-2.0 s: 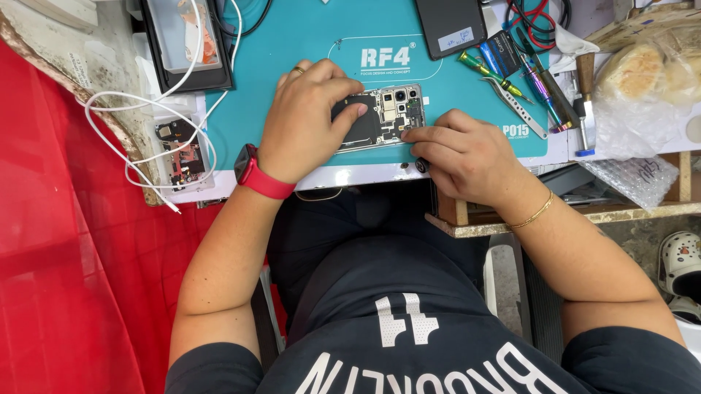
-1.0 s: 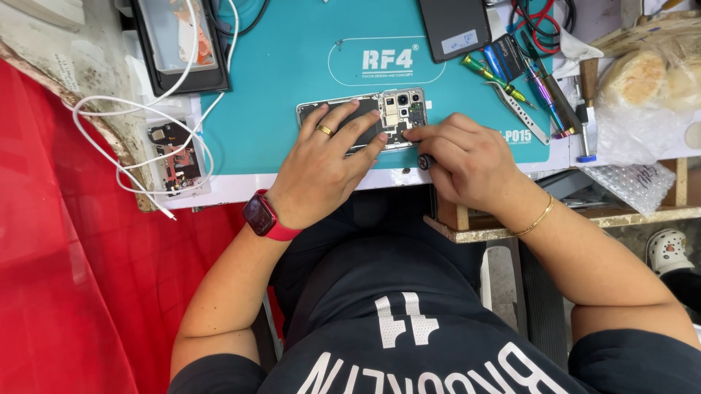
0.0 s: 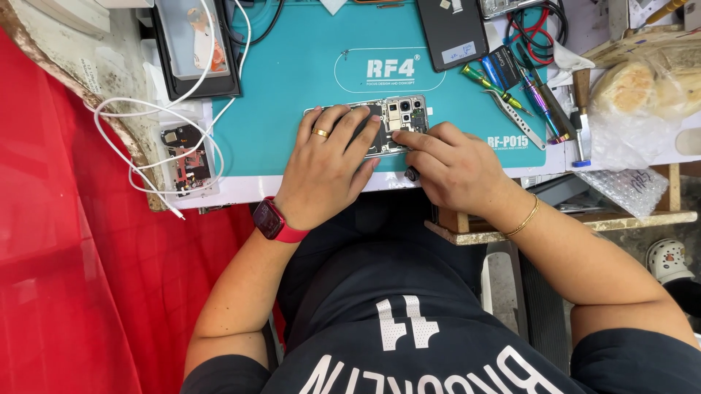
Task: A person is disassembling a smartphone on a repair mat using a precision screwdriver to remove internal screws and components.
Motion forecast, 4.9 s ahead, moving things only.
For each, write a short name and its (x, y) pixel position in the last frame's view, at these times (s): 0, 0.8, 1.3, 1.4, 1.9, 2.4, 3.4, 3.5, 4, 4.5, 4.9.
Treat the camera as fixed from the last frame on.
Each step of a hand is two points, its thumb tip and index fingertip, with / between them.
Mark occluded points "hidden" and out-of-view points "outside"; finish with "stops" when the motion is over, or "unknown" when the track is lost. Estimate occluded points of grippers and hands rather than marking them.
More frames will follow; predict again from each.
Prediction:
black precision screwdriver: (412, 174) (397, 144) (425, 133) (454, 138) (439, 178) (430, 180) (389, 32) (386, 33) (421, 80) (414, 105) (411, 107)
left hand: (376, 156)/(380, 119) (375, 157)/(379, 112) (376, 156)/(380, 124) (373, 154)/(380, 125) (371, 156)/(390, 131) (369, 160)/(387, 140) (355, 145)/(366, 133) (344, 134)/(353, 129) (359, 116)/(352, 97) (361, 117)/(359, 117) (361, 118)/(362, 115)
right hand: (420, 159)/(414, 163) (407, 133)/(403, 137) (433, 125)/(421, 130) (456, 129)/(444, 137) (449, 163)/(437, 171) (436, 165)/(431, 173) (391, 25)/(397, 21) (389, 26)/(393, 22) (437, 79)/(448, 62) (427, 104)/(439, 93) (425, 106)/(437, 98)

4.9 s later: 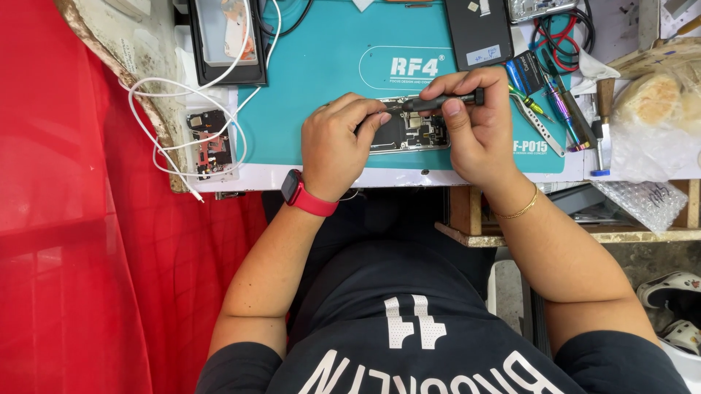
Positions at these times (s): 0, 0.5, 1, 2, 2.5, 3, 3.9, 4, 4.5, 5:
black precision screwdriver: (436, 103) (436, 104) (435, 106) (473, 107) (468, 107) (459, 108) (453, 102) (453, 97) stops
left hand: (384, 112)/(385, 110) (385, 112)/(385, 111) (386, 114)/(385, 112) (407, 145)/(408, 153) (406, 147)/(407, 156) (407, 147)/(408, 157) (389, 125)/(391, 119) (388, 125)/(391, 119) (395, 126)/(394, 123) (395, 127)/(394, 128)
right hand: (451, 102)/(462, 95) (449, 103)/(460, 96) (447, 104)/(458, 97) (476, 105)/(479, 79) (471, 108)/(472, 84) (459, 111)/(460, 84) (441, 104)/(443, 78) (453, 105)/(446, 66) (438, 115)/(448, 75) (437, 114)/(450, 78)

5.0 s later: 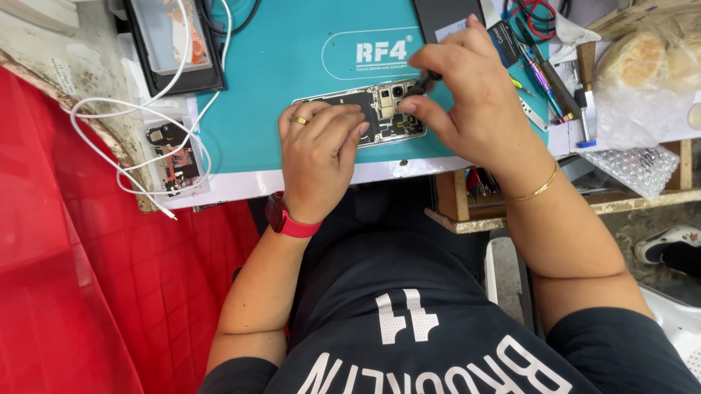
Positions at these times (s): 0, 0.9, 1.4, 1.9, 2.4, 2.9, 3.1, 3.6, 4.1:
black precision screwdriver: (422, 84) (432, 89) (409, 107) (413, 99) (409, 102) (413, 99) (433, 71) (406, 70) (387, 64)
left hand: (363, 121)/(363, 123) (365, 125)/(361, 126) (366, 125)/(359, 129) (366, 125)/(360, 125) (363, 124)/(358, 129) (363, 124)/(358, 124) (365, 127)/(360, 126) (369, 129)/(361, 140) (345, 118)/(343, 120)
right hand: (403, 105)/(413, 64) (426, 91)/(449, 71) (411, 110)/(432, 95) (416, 95)/(435, 78) (412, 104)/(431, 83) (415, 100)/(435, 82) (433, 72)/(454, 40) (399, 79)/(403, 48) (359, 76)/(379, 45)

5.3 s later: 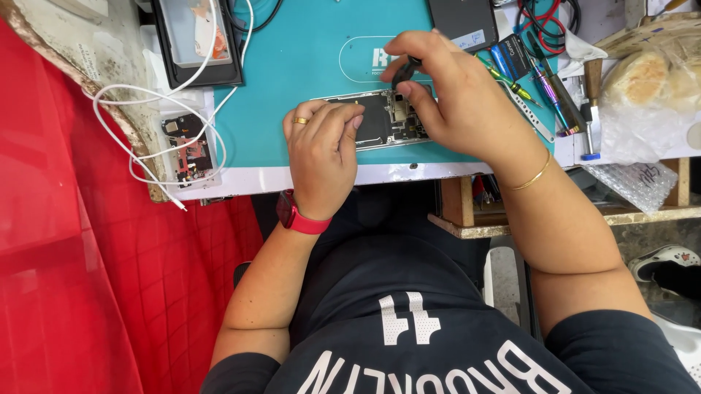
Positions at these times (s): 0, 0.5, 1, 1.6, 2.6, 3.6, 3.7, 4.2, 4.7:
black precision screwdriver: (404, 73) (403, 73) (415, 102) (412, 105) (418, 120) (407, 127) stops
left hand: (353, 116)/(363, 111) (367, 119)/(358, 128) (373, 123)/(358, 132) (372, 127)/(356, 134) (363, 142)/(384, 139) stops
right hand: (404, 81)/(390, 55) (402, 83)/(390, 52) (406, 112)/(435, 85) (401, 112)/(428, 85) (410, 130)/(420, 85) (406, 137)/(402, 97) (418, 122)/(393, 95) (413, 128)/(392, 105) (408, 135)/(390, 110)

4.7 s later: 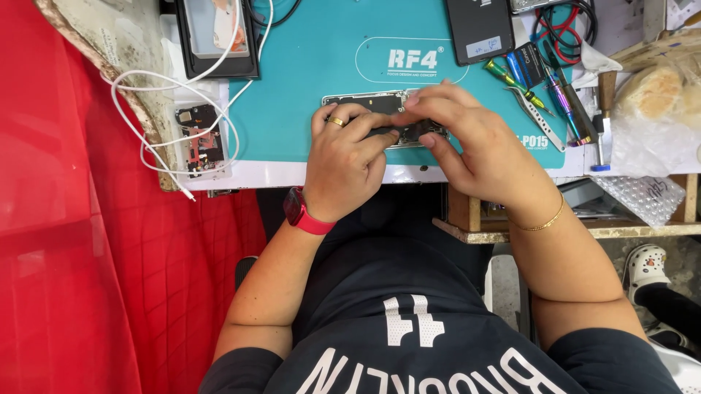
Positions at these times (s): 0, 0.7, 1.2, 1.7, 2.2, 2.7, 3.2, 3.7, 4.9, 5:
black precision screwdriver: (419, 129) (416, 132) (448, 104) (405, 31) (424, 29) (427, 91) (430, 91) (428, 93) stops
left hand: (377, 139)/(398, 140) (377, 142)/(395, 139) (373, 142)/(395, 138) (348, 125)/(356, 118) (357, 121)/(357, 115) (381, 126)/(375, 120) (376, 123)/(372, 126) stops
right hand: (423, 136)/(407, 109) (395, 149)/(411, 115) (429, 107)/(454, 94) (419, 28)/(425, 32) (440, 26)/(447, 32) (438, 86)/(450, 71) (444, 85)/(458, 71) (436, 90)/(451, 77) stops

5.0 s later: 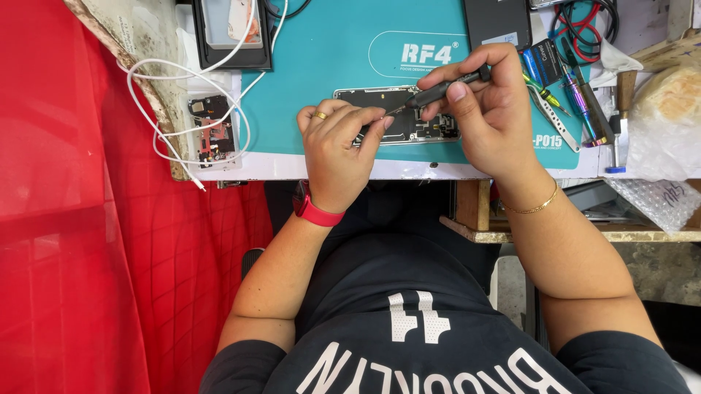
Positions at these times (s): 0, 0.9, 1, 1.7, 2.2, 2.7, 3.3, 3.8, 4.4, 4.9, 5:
black precision screwdriver: (441, 90) (466, 82) (460, 85) (435, 78) (436, 77) (439, 85) (436, 82) (428, 81) (435, 80) (432, 88) (431, 85)
left hand: (388, 118)/(383, 120) (385, 114)/(383, 115) (384, 113)/(383, 116) (384, 113)/(383, 116) (387, 112)/(385, 116) (388, 109)/(391, 107) (389, 113)/(386, 113) (384, 111)/(384, 112) (388, 112)/(388, 115) stops
right hand: (451, 86)/(465, 75) (475, 82)/(484, 49) (463, 89)/(469, 55) (419, 84)/(425, 49) (424, 94)/(418, 52) (421, 96)/(421, 52) (410, 96)/(430, 53) (412, 100)/(417, 68) (411, 93)/(431, 59) (420, 100)/(413, 63) (411, 100)/(418, 59)

